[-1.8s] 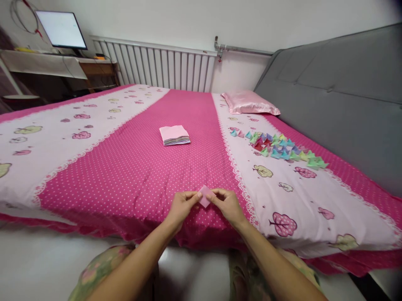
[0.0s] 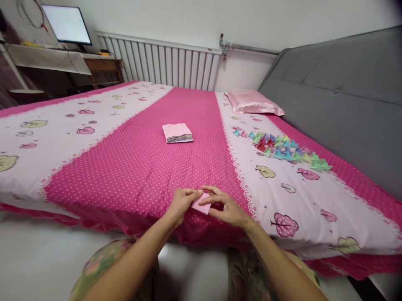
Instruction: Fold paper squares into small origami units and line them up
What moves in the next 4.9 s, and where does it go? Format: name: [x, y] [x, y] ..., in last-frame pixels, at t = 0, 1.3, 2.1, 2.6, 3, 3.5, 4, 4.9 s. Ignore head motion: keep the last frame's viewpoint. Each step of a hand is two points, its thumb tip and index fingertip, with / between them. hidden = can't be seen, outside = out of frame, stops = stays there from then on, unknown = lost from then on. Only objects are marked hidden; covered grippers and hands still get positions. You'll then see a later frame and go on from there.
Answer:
pink folded origami paper: [202, 203] [208, 201] [206, 197] [205, 200] [205, 202] [206, 200] [208, 194] [200, 196]
left hand: [204, 192]/[203, 200] [206, 192]/[208, 201] [209, 195]/[211, 195] [207, 193]/[207, 199] [208, 195]/[207, 202] [208, 193]/[208, 200] [208, 195]/[205, 196] [201, 189]/[204, 193]
right hand: [209, 211]/[199, 204] [208, 195]/[211, 192] [212, 195]/[206, 190] [211, 196]/[206, 189] [206, 198]/[207, 189] [211, 195]/[210, 182] [213, 191]/[214, 182] [209, 200]/[200, 195]

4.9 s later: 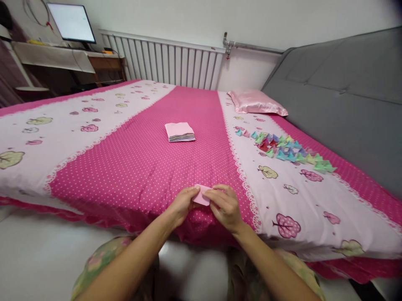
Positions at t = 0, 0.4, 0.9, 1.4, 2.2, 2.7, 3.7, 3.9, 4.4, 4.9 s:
pink folded origami paper: [202, 195] [203, 199] [205, 198] [205, 195] [206, 189] [217, 163] [215, 126] [216, 125] [215, 129] [214, 132]
left hand: [203, 188]/[206, 191] [206, 192]/[209, 200] [208, 194]/[213, 202] [212, 198]/[216, 200] [207, 190]/[211, 193] [221, 162]/[217, 168] [217, 127]/[217, 129] [219, 128]/[217, 131] [214, 128]/[212, 134] [213, 127]/[213, 133]
right hand: [211, 199]/[202, 194] [209, 201]/[205, 200] [209, 197]/[212, 199] [212, 194]/[211, 195] [212, 189]/[213, 194] [220, 165]/[220, 169] [218, 125]/[218, 128] [219, 123]/[219, 127] [217, 125]/[218, 130] [216, 128]/[218, 131]

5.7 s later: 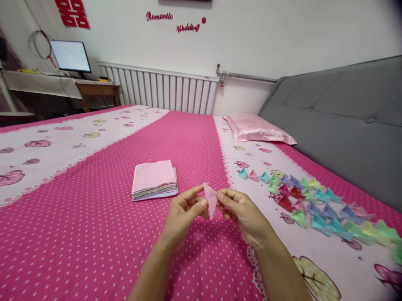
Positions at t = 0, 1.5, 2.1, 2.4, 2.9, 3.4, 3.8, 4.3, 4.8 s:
pink folded origami paper: [210, 200] [205, 198] [200, 194] [205, 198] [211, 203] [215, 206] [211, 199] [211, 203] [214, 206]
left hand: [208, 201]/[208, 186] [208, 202]/[210, 186] [208, 201]/[198, 177] [214, 204]/[208, 185] [219, 210]/[214, 218] [219, 213]/[216, 219] [217, 208]/[212, 215] [218, 209]/[214, 217] [223, 215]/[221, 216]
right hand: [218, 194]/[216, 203] [213, 200]/[205, 195] [219, 209]/[200, 195] [212, 199]/[209, 187] [214, 199]/[212, 200] [215, 195]/[216, 203] [214, 198]/[215, 207] [214, 196]/[212, 203] [215, 196]/[219, 208]

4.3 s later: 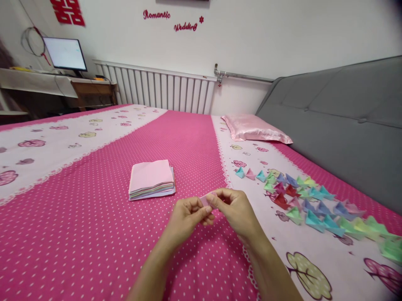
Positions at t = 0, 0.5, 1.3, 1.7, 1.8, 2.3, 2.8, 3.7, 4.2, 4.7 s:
left hand: [214, 208]/[210, 216] [218, 213]/[217, 214] [217, 211]/[216, 216] [216, 212]/[213, 218] [217, 211]/[213, 216] [217, 213]/[212, 217] [216, 214]/[210, 221] [215, 210]/[211, 217] [210, 203]/[204, 212] [212, 203]/[207, 206]
right hand: [209, 195]/[208, 202] [210, 195]/[215, 207] [210, 193]/[216, 205] [210, 193]/[218, 206] [210, 193]/[218, 206] [213, 189]/[219, 202] [213, 190]/[219, 202] [209, 190]/[214, 203] [212, 193]/[209, 190] [210, 196]/[206, 193]

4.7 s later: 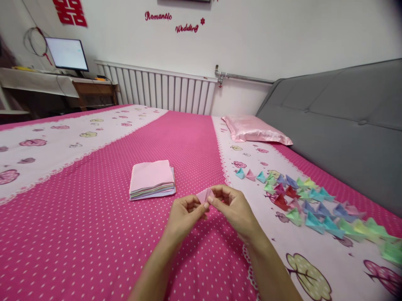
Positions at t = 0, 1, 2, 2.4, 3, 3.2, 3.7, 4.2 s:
left hand: [213, 203]/[208, 207] [207, 200]/[205, 195] [208, 203]/[202, 190] [210, 202]/[209, 201] stops
right hand: [210, 196]/[207, 193] [206, 200]/[202, 201] [210, 194]/[210, 195] [210, 193]/[212, 195] [208, 199]/[204, 198] [209, 199]/[204, 201] [210, 194]/[210, 196] [211, 194]/[207, 196]

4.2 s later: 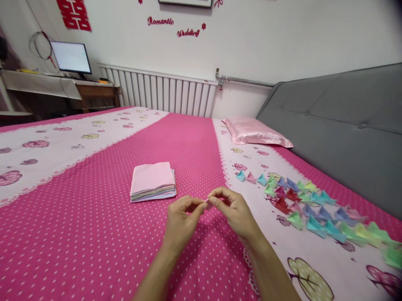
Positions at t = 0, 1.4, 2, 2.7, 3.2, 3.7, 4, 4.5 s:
left hand: [207, 203]/[208, 205] [206, 201]/[205, 196] [200, 197]/[200, 195] [194, 193]/[195, 192] [196, 194]/[196, 192] [201, 196]/[199, 194] stops
right hand: [212, 196]/[209, 199] [206, 205]/[205, 203] [209, 207]/[207, 204] [214, 207]/[210, 204] [210, 209]/[206, 204] [209, 205]/[202, 200] [210, 204]/[206, 200] [210, 200]/[203, 197]

